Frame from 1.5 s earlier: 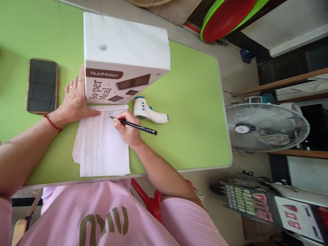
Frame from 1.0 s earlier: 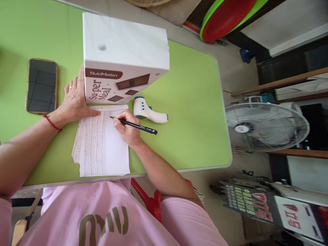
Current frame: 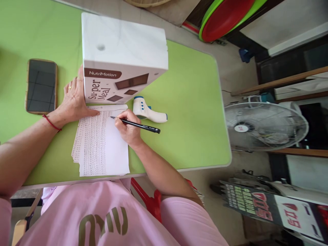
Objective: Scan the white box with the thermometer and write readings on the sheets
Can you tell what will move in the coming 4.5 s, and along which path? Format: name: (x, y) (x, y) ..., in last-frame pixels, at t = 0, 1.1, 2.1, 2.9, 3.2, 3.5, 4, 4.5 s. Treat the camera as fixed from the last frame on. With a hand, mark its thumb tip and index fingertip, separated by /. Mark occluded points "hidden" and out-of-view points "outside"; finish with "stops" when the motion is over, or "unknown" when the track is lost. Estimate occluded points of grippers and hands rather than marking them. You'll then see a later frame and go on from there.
white Super Meal box: (120, 58) (120, 58) (120, 58) (117, 53) stops
white and blue infrared thermometer: (147, 111) (147, 111) (147, 111) (146, 111) (147, 106) (158, 100) (125, 110) (123, 110)
black pen: (136, 124) (137, 124) (108, 148) (104, 142) stops
left hand: (98, 115)/(94, 81) (100, 116)/(94, 80) (98, 101)/(94, 76) (95, 92)/(95, 77) (95, 92)/(94, 79) (93, 88)/(92, 81) (95, 91)/(93, 82) (96, 91)/(94, 84)
right hand: (117, 118)/(119, 122) (117, 118)/(120, 121) (120, 127)/(114, 132) (150, 119)/(152, 102) (148, 116)/(152, 103) (141, 117)/(142, 108) (119, 122)/(119, 120) (116, 123)/(116, 122)

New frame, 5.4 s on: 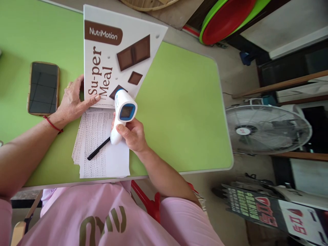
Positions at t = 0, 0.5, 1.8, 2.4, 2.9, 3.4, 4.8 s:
white and blue infrared thermometer: (124, 114) (126, 113) (147, 114) stops
black pen: (104, 143) (104, 143) (104, 130) (135, 128) stops
left hand: (101, 99)/(93, 81) (102, 99)/(92, 78) (97, 111)/(93, 82) stops

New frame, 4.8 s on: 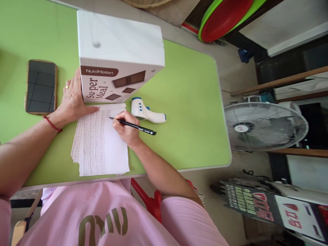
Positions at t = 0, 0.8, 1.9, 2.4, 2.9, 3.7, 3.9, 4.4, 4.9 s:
white and blue infrared thermometer: (146, 112) (146, 112) (146, 112) (146, 112) (159, 95) (122, 111) stops
black pen: (133, 126) (137, 125) (120, 135) (102, 136) stops
left hand: (97, 109)/(92, 79) (100, 110)/(87, 77) (98, 104)/(92, 79) (97, 96)/(84, 65) (95, 90)/(87, 68) (96, 91)/(92, 75) stops
right hand: (114, 119)/(117, 124) (118, 119)/(119, 122) (130, 118)/(123, 118) (138, 120)/(130, 111) (147, 109)/(152, 102) (115, 120)/(115, 122) stops

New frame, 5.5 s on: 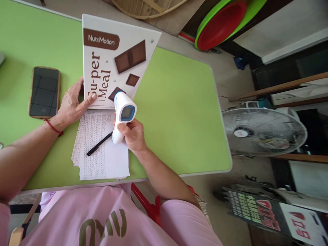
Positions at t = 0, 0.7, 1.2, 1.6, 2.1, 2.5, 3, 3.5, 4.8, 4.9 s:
white and blue infrared thermometer: (123, 115) (123, 115) (124, 115) (124, 115) (124, 115) (124, 115) (122, 115) (132, 111) (123, 116) (123, 115)
right hand: (116, 125)/(116, 125) (116, 125)/(117, 125) (117, 125)/(117, 125) (117, 125)/(117, 126) (117, 125)/(117, 126) (116, 125)/(117, 126) (116, 125)/(117, 127) (126, 123)/(125, 120) (116, 129)/(118, 124) (117, 129)/(118, 123)

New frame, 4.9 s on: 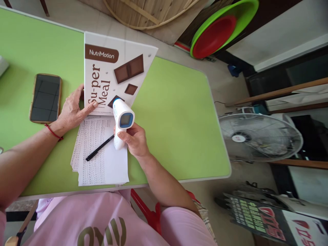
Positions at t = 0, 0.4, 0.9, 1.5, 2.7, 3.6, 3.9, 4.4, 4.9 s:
left hand: (98, 105)/(93, 88) (98, 104)/(93, 88) (98, 105)/(93, 89) (99, 106)/(93, 89) (101, 110)/(92, 89) stops

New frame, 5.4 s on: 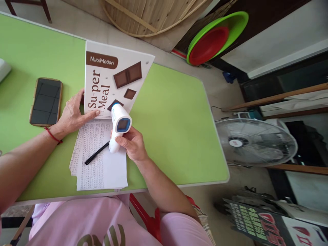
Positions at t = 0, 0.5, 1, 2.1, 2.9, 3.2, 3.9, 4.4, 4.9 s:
white and blue infrared thermometer: (119, 126) (120, 126) (120, 125) (134, 117) (136, 123) stops
right hand: (114, 139)/(115, 130) (114, 139)/(116, 131) (114, 139)/(116, 130) (128, 131)/(133, 115) (138, 130)/(137, 118) stops

